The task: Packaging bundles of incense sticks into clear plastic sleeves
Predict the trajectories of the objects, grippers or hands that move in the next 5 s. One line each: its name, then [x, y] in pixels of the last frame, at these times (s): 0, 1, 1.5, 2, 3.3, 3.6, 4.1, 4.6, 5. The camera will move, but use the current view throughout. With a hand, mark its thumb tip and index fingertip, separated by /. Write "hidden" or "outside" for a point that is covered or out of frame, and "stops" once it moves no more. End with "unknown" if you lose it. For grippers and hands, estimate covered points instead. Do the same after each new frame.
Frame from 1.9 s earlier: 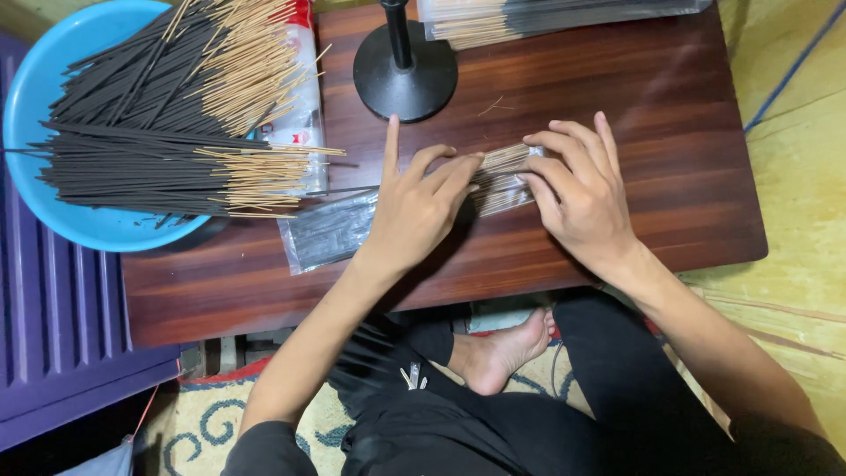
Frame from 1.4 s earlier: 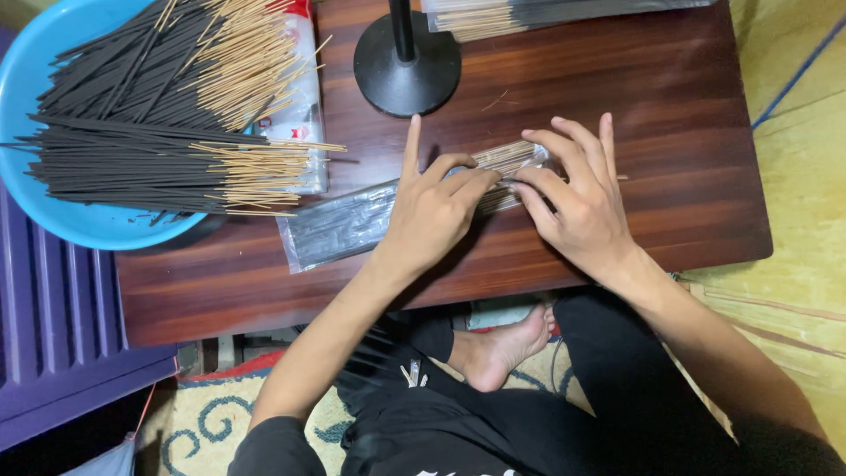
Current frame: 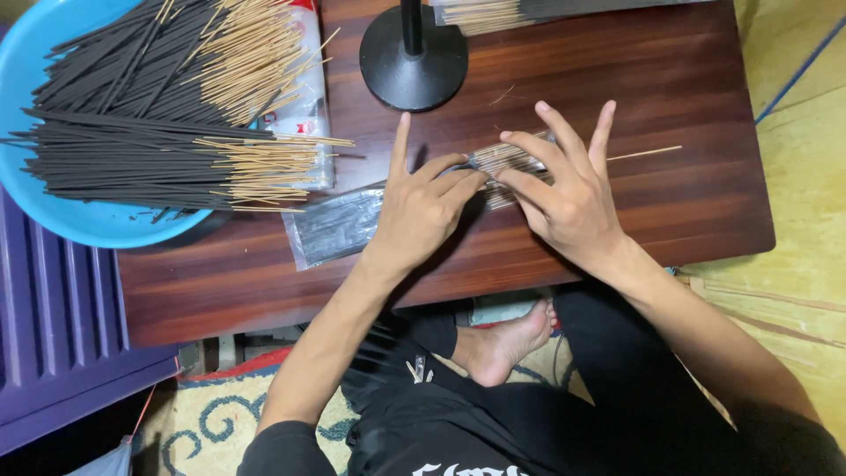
single black incense stick: [550, 168] [584, 163] [614, 166] [626, 142] [635, 143] [634, 144] [659, 169] [689, 172] [653, 160]
left hand: [483, 180]/[484, 172] [482, 187]/[488, 177] [470, 192]/[481, 181] [472, 188]/[476, 170] [465, 188]/[476, 176] [469, 189]/[477, 172] [481, 197]/[460, 145] [484, 204]/[458, 146] [491, 212]/[475, 155]
right hand: [501, 174]/[498, 172] [506, 175]/[509, 174] [513, 184]/[507, 176] [530, 172]/[527, 166] [530, 171]/[520, 165] [532, 172]/[525, 163] [570, 146]/[567, 141] [590, 158]/[588, 152] [575, 171]/[577, 161]

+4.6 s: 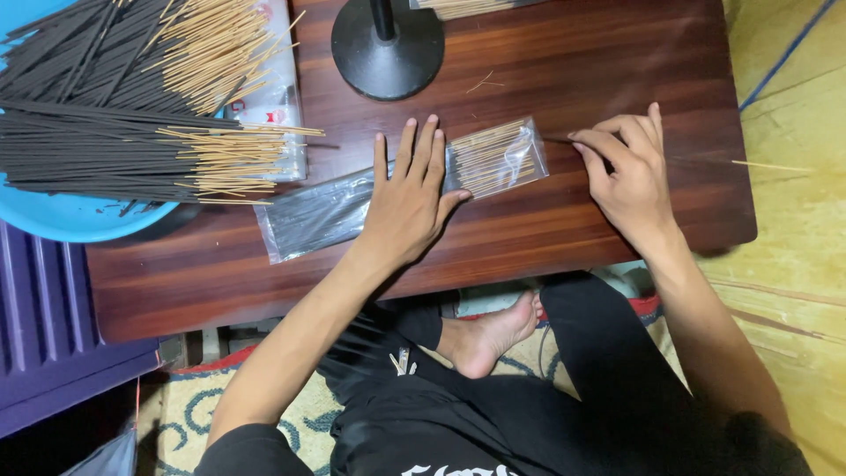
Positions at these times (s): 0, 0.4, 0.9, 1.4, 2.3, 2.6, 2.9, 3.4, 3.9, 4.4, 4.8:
single black incense stick: [675, 156] [639, 144] [612, 152] [595, 152] [589, 153] [567, 157] [562, 154] [561, 153] [539, 158] [505, 162] [479, 167]
left hand: [469, 192]/[441, 133] [475, 200]/[459, 142] [440, 181]/[453, 135] [450, 180]/[457, 142] [488, 229]/[509, 194] [487, 218]/[512, 194] [493, 210]/[509, 177] [499, 215]/[510, 178] stops
right hand: [576, 143]/[574, 137] [561, 157]/[563, 146] [552, 161]/[553, 157] [553, 160]/[557, 153] [580, 159]/[576, 152] [551, 160]/[552, 154] [550, 159]/[550, 154] [549, 158]/[550, 153] [545, 160]/[550, 154] [557, 156]/[560, 152] [603, 138]/[592, 124]

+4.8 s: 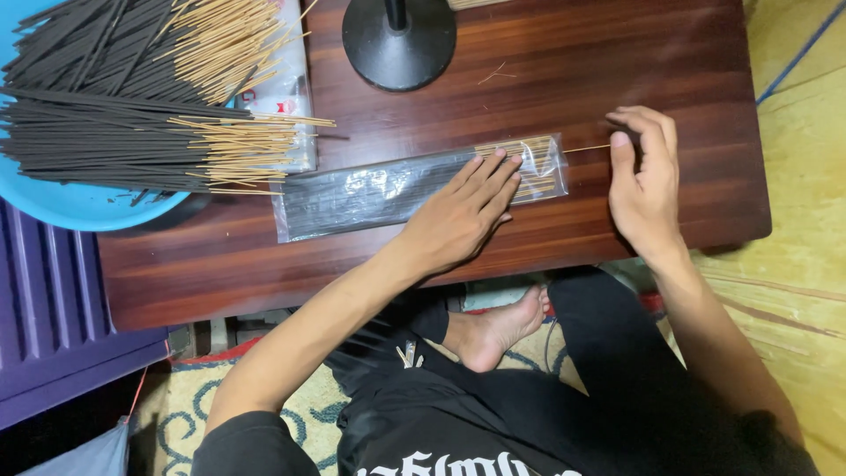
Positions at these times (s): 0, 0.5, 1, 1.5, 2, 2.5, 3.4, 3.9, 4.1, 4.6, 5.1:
left hand: [513, 210]/[520, 169] [512, 210]/[520, 170] [513, 211]/[521, 171] [515, 216]/[522, 171] [501, 197]/[475, 135] [502, 198]/[478, 137] [463, 171]/[464, 135] [464, 163]/[466, 143] [458, 168]/[462, 148] [443, 168]/[453, 149] [438, 180]/[450, 161]
right hand: [618, 133]/[608, 119] [635, 126]/[631, 99] [603, 136]/[598, 111] [585, 151]/[591, 120] [580, 156]/[586, 125] [580, 149]/[580, 116] [526, 170]/[525, 138] [481, 178]/[469, 145] [471, 172]/[457, 136] [462, 174]/[453, 134] [462, 174]/[449, 134]

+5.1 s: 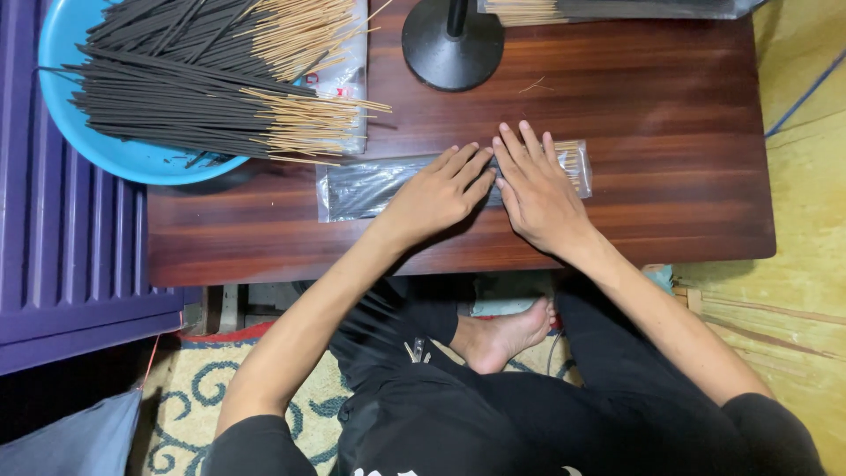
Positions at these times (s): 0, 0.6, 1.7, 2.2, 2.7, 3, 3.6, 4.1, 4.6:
left hand: [479, 181]/[493, 164] [457, 180]/[468, 164] [459, 176]/[458, 174] [462, 180]/[456, 176] [459, 184]/[455, 178] [463, 184]/[451, 141] [467, 193]/[451, 139] [469, 193]/[450, 141] [427, 199]/[394, 142]
right hand: [500, 179]/[494, 140] [499, 179]/[493, 139] [474, 216]/[461, 166] [472, 207]/[464, 157] [469, 199]/[460, 154] stops

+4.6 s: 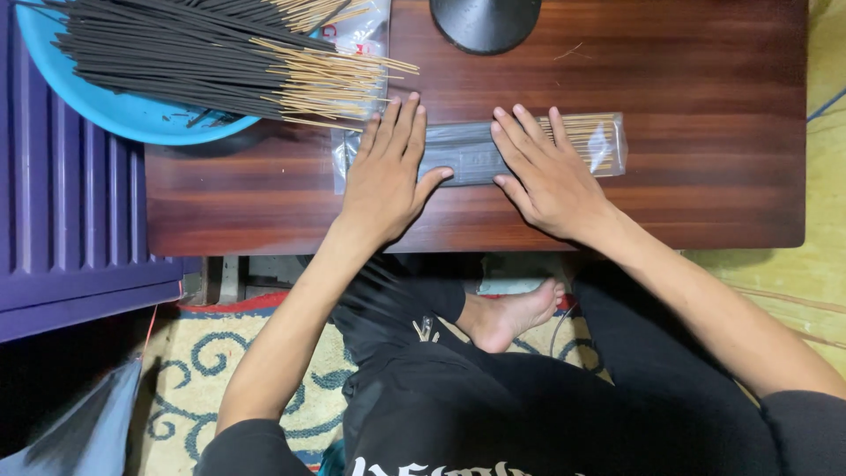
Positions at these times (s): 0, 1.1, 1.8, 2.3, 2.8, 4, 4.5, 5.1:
left hand: [453, 172]/[421, 109] [519, 196]/[488, 118] [539, 187]/[505, 113] [556, 183]/[528, 110] [556, 188]/[526, 111] [472, 157]/[471, 136] [472, 152]/[466, 140] [422, 162]/[391, 145]
right hand: [495, 177]/[489, 126] [500, 180]/[496, 126] [647, 134]/[665, 93] [665, 131]/[680, 95] [649, 137]/[671, 89] [577, 155]/[583, 117] [477, 188]/[470, 143] [477, 187]/[467, 143]

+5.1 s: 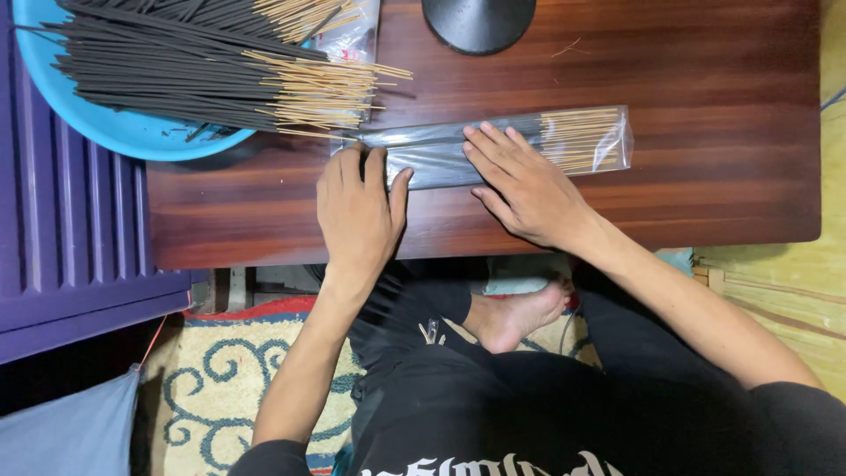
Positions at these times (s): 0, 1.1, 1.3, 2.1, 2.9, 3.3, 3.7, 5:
left hand: [414, 165]/[383, 149] [442, 154]/[434, 128] [431, 125]/[439, 114] [435, 137]/[447, 130] [437, 135]/[450, 119] [435, 136]/[450, 117] [433, 134]/[448, 116] [463, 183]/[452, 123]

